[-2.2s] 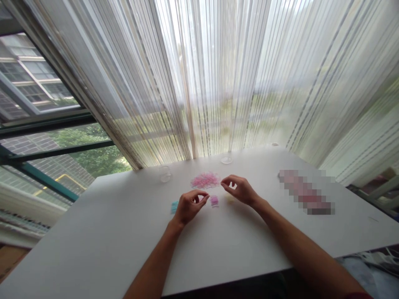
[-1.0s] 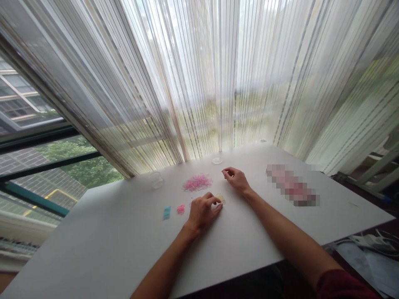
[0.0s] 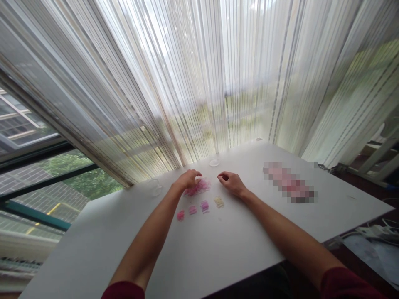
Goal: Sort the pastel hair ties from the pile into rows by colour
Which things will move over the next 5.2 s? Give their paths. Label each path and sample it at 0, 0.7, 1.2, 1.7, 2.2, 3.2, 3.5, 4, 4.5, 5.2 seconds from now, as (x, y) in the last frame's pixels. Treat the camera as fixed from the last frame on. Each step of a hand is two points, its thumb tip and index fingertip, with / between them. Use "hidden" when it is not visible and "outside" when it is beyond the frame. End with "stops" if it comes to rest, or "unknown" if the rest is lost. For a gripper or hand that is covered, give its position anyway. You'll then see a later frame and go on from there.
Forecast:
light blue hair tie: hidden hidden hidden (192, 181) (203, 182) (205, 185) (196, 191) (194, 205) (197, 207) (182, 204)
left hand: (200, 181)/(202, 178) (191, 186)/(195, 181) (191, 182)/(192, 183) (191, 184)/(193, 184) (202, 185)/(203, 186) (205, 187)/(206, 187) (196, 194)/(197, 192) (193, 207)/(194, 206) (196, 209)/(196, 206) (182, 207)/(183, 205)
right hand: (219, 178)/(217, 179) (219, 178)/(217, 179) (218, 178)/(217, 180) (218, 179)/(217, 180) (210, 186)/(207, 180) (210, 187)/(208, 188) (214, 187)/(212, 188) (205, 197)/(204, 197) (200, 209)/(200, 210) (202, 205)/(201, 207)

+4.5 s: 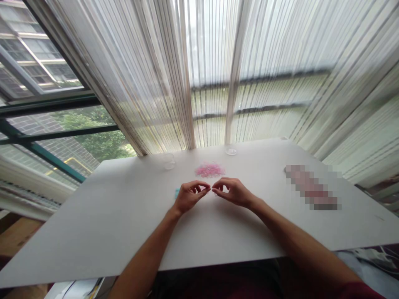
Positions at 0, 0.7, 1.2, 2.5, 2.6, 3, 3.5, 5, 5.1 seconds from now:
light blue hair tie: (211, 189) (196, 183) (182, 183) (177, 199) stops
left hand: (209, 190)/(209, 188) (196, 185)/(196, 184) (182, 185)/(182, 184) (175, 200)/(175, 198) (175, 200)/(175, 198) (177, 200)/(178, 199) (177, 199)/(176, 189) (180, 176)/(181, 175) (182, 178)/(183, 178)
right hand: (214, 191)/(213, 192) (216, 188)/(214, 189) (220, 182)/(219, 185) (232, 168)/(231, 171) stops

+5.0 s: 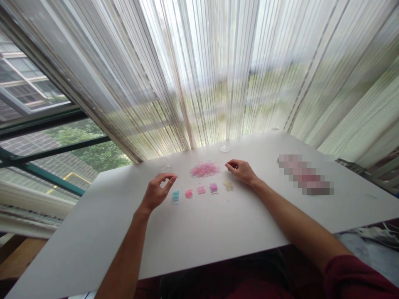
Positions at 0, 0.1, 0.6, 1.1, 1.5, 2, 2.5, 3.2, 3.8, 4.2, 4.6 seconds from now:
left hand: (175, 179)/(176, 179) (178, 181)/(179, 181) (173, 204)/(174, 205) (170, 200)/(171, 201) (170, 200)/(171, 200) (189, 171)/(191, 170) (199, 159)/(202, 158) (210, 164)/(213, 163) (194, 172)/(196, 169) (193, 173)/(193, 174) (192, 169)/(192, 171)

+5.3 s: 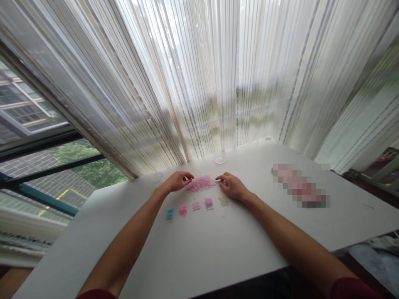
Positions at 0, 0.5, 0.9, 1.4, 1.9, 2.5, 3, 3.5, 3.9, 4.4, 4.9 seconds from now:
left hand: (190, 181)/(193, 181) (185, 192)/(187, 194) (183, 192)/(184, 192) (186, 185)/(188, 185) (211, 182)/(212, 183) (187, 190)/(189, 190) (186, 189)/(188, 190) (198, 178)/(199, 178) (194, 179)/(195, 179) (188, 183)/(189, 184) (186, 178)/(188, 177)
right hand: (219, 182)/(215, 181) (220, 182)/(215, 181) (220, 182)/(215, 181) (220, 181)/(215, 180) (212, 182)/(211, 182) (220, 177)/(218, 177) (219, 177)/(219, 176) (219, 176)/(219, 179) (220, 173)/(222, 181) (218, 178)/(219, 180) (219, 177)/(217, 179)

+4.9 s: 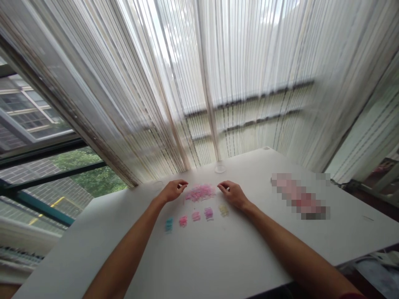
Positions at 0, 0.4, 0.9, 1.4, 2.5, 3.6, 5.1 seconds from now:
pale blue hair tie: hidden hidden (204, 187) (214, 186) (168, 229) stops
left hand: (186, 186)/(188, 185) (189, 189)/(191, 188) (204, 191)/(206, 188) (214, 188)/(215, 185) (167, 226)/(168, 221) (178, 207)/(179, 208) (187, 194)/(187, 195)

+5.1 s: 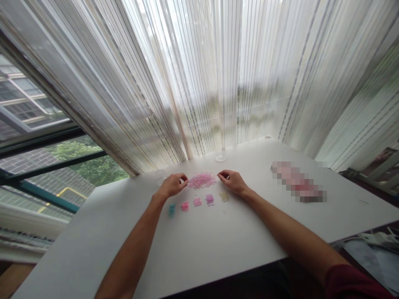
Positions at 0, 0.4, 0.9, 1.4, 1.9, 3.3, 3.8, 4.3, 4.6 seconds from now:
pink hair tie: hidden hidden hidden hidden hidden hidden hidden (207, 169) (205, 182)
left hand: (188, 182)/(188, 183) (206, 186)/(206, 187) (209, 179)/(208, 179) (217, 184)/(216, 172) (203, 174)/(203, 169) (189, 174)/(194, 174) (199, 171)/(202, 173) (206, 169)/(209, 170) (205, 186)/(207, 180)
right hand: (219, 175)/(217, 177) (208, 188)/(207, 187) (214, 179)/(213, 180) (223, 171)/(222, 173) (223, 172)/(221, 173) (219, 175)/(217, 177) (219, 176)/(217, 177) (219, 176)/(217, 177) (214, 179)/(213, 180)

